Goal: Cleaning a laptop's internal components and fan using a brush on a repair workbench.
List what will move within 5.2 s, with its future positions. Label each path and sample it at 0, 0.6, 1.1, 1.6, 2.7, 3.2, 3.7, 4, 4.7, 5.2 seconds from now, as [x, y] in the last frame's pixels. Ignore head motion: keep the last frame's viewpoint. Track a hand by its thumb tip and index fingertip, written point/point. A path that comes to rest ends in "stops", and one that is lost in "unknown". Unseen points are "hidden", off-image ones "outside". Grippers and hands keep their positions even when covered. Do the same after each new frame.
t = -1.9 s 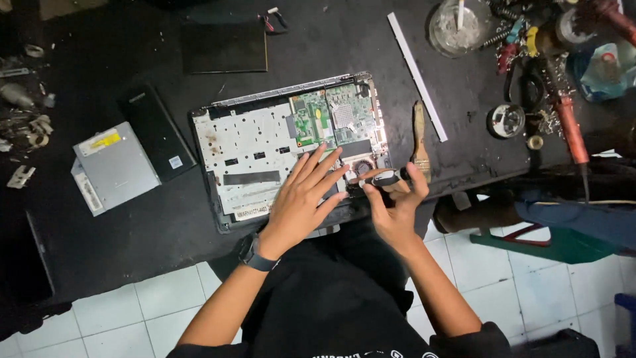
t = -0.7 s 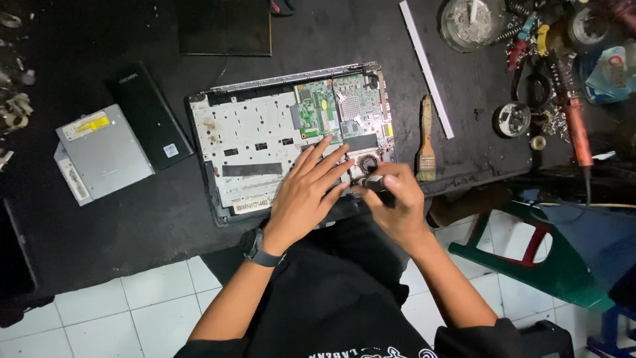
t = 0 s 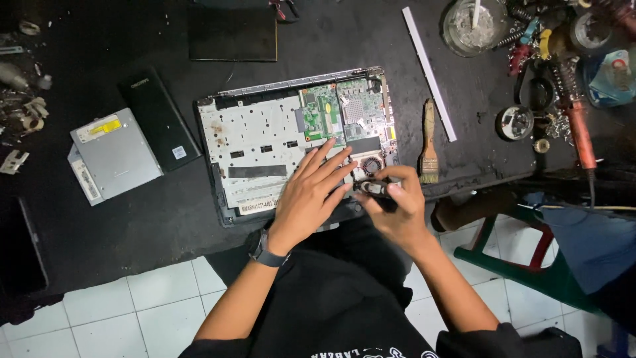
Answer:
black and silver screwdriver: [377, 188] [382, 185] [385, 184] [419, 177] [391, 167] [394, 162] [452, 133] [426, 132] [416, 121] [416, 121]
left hand: [351, 186]/[359, 165] [351, 185]/[359, 164] [351, 186]/[358, 165] [353, 186]/[356, 170] [136, 146]/[133, 145] [151, 126]/[152, 125] [277, 175]/[283, 164] [388, 178]/[382, 149] [393, 168]/[384, 147] [396, 168]/[387, 145]
right hand: [363, 192]/[388, 177] [366, 190]/[398, 173] [368, 192]/[402, 170] [392, 184]/[461, 162] [375, 170]/[424, 146] [379, 172]/[428, 148] [433, 150]/[471, 116] [415, 150]/[428, 116] [405, 150]/[398, 142] [397, 152]/[392, 146]

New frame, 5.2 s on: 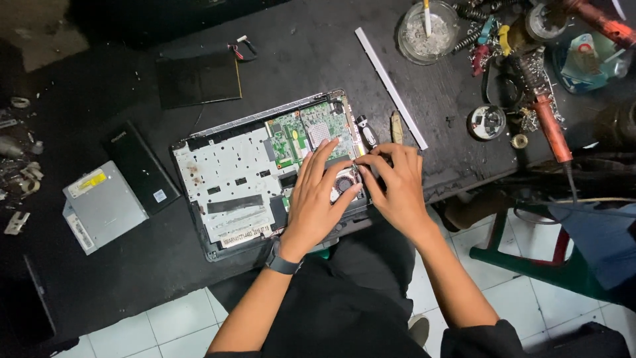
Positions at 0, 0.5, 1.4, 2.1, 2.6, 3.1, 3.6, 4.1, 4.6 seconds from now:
laptop cooling fan: [344, 184] [344, 184] [344, 187] [334, 177] [290, 175] [289, 189] [291, 188] stops
wooden-handled paintbrush: [396, 128] [396, 128] [396, 128] [397, 146] [433, 166] [326, 197] [333, 194] [330, 204] [336, 196]
left hand: [361, 186]/[351, 164] [362, 186]/[353, 165] [348, 179]/[343, 163] [329, 173]/[328, 160] [264, 187]/[276, 179] [270, 205]/[275, 179] [269, 203]/[276, 180] [265, 199]/[279, 182] [264, 198]/[281, 179]
right hand: [364, 168]/[358, 163] [364, 168]/[357, 162] [366, 166]/[362, 160] [393, 149]/[407, 155] [443, 161]/[425, 161] [333, 190]/[323, 184] [339, 195]/[328, 193] [342, 196]/[333, 190] [347, 195]/[337, 186]

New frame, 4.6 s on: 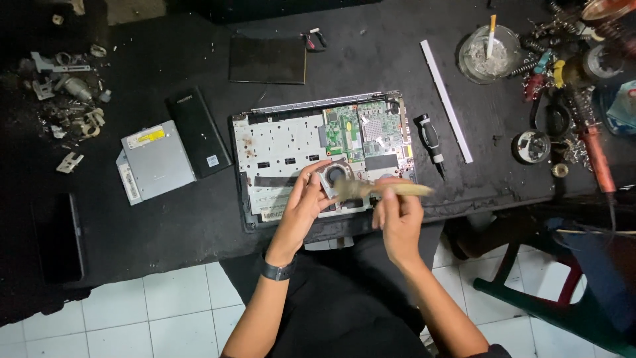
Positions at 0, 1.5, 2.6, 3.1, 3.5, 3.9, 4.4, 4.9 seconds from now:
laptop cooling fan: [336, 176] [334, 179] [330, 179] [331, 181] [325, 179] [322, 178] [328, 201] [325, 209]
wooden-handled paintbrush: [383, 189] [367, 180] [388, 184] [390, 175] [395, 196] [375, 219] [406, 196] [394, 194]
left hand: [315, 178]/[330, 165] [301, 176]/[329, 165] [319, 184]/[319, 173] [318, 183]/[318, 172] [317, 179]/[317, 170] [316, 183]/[309, 177] [341, 202]/[335, 195] [340, 206]/[338, 198]
right hand: [392, 191]/[383, 181] [368, 181]/[362, 174] [388, 188]/[379, 182] [398, 179]/[386, 171] [404, 200]/[393, 188] [377, 217]/[368, 211] [402, 196]/[394, 188] [390, 193]/[392, 184]

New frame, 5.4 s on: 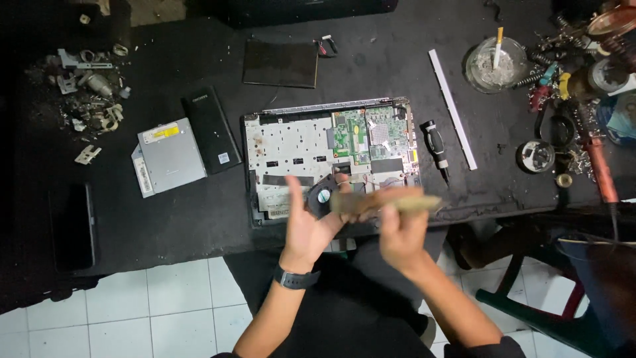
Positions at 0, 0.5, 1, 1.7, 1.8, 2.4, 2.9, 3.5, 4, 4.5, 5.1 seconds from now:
laptop cooling fan: [323, 196] [334, 199] [330, 195] [333, 206] [332, 207] [325, 205] [322, 192] [320, 192] [321, 196] [327, 213] [330, 213]
wooden-handled paintbrush: [386, 204] [382, 207] [374, 219] [395, 190] [393, 191] [387, 193] [393, 212] [383, 222] [385, 222] [389, 226] [405, 220]
left hand: [284, 177]/[347, 174] [292, 179]/[359, 179] [289, 179]/[355, 176] [303, 184]/[334, 191] [298, 181]/[334, 194] [305, 181]/[332, 208] [285, 178]/[330, 173] [280, 192]/[316, 172] [299, 178]/[331, 188] [307, 191]/[325, 205] [314, 191]/[329, 203]
right hand: [384, 200]/[380, 192] [365, 204]/[360, 201] [355, 212]/[354, 210] [406, 185]/[391, 182] [404, 185]/[388, 183] [394, 186]/[383, 186] [389, 209]/[389, 206] [366, 224]/[360, 231] [385, 221]/[374, 224] [371, 217]/[373, 216] [379, 211]/[383, 208]

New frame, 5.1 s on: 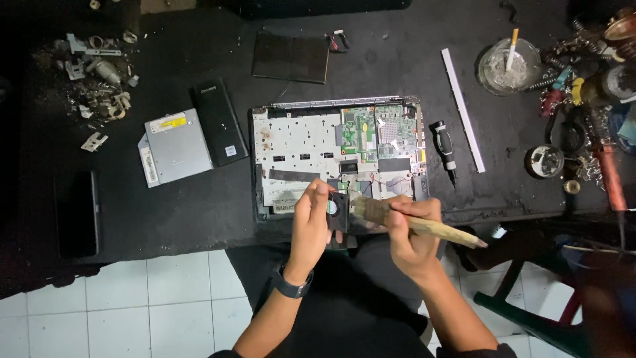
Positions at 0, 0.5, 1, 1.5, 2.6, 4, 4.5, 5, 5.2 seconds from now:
laptop cooling fan: [336, 211] [339, 211] [337, 211] [342, 213] [336, 211] [340, 212] [332, 217] [341, 210] [344, 200]
wooden-handled paintbrush: [412, 222] [407, 219] [420, 217] [414, 221] [404, 230] [405, 219] [433, 234] [412, 235] [399, 221]
left hand: [321, 189]/[335, 202] [323, 187]/[338, 201] [319, 189]/[335, 205] [324, 192]/[338, 208] [311, 186]/[325, 201] [323, 189]/[337, 206] [322, 180]/[342, 206] [321, 189]/[342, 194] [344, 203]/[348, 201]
right hand: [386, 211]/[390, 208] [381, 208]/[385, 211] [395, 206]/[400, 206] [388, 209]/[393, 208] [373, 221]/[378, 219] [381, 210]/[384, 214] [409, 222]/[415, 229] [379, 218]/[385, 213] [375, 208]/[380, 203]

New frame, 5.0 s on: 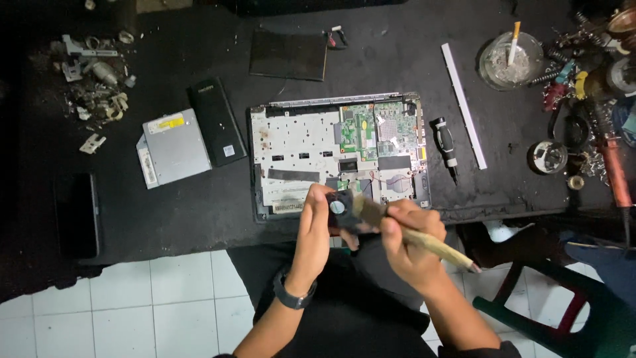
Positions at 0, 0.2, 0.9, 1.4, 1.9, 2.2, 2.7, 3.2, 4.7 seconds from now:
laptop cooling fan: [340, 209] [343, 199] [358, 191] [348, 194] [351, 193] [341, 184] [343, 190] [343, 188] [334, 203]
wooden-handled paintbrush: [412, 234] [399, 219] [385, 222] [397, 210] [404, 203] [408, 213] [390, 206] [394, 198] [385, 214]
left hand: [320, 187]/[341, 192] [343, 202]/[347, 199] [345, 212]/[345, 200] [349, 204]/[342, 194] [344, 201]/[344, 191] [336, 194]/[330, 172] [342, 201]/[328, 178] [340, 200]/[330, 184] [293, 181]/[355, 165]
right hand: [379, 216]/[385, 211] [374, 206]/[380, 201] [356, 210]/[360, 204] [370, 206]/[376, 215] [381, 196]/[382, 201] [381, 200]/[385, 197] [356, 204]/[368, 212] [366, 195]/[373, 192] [356, 204]/[361, 204]

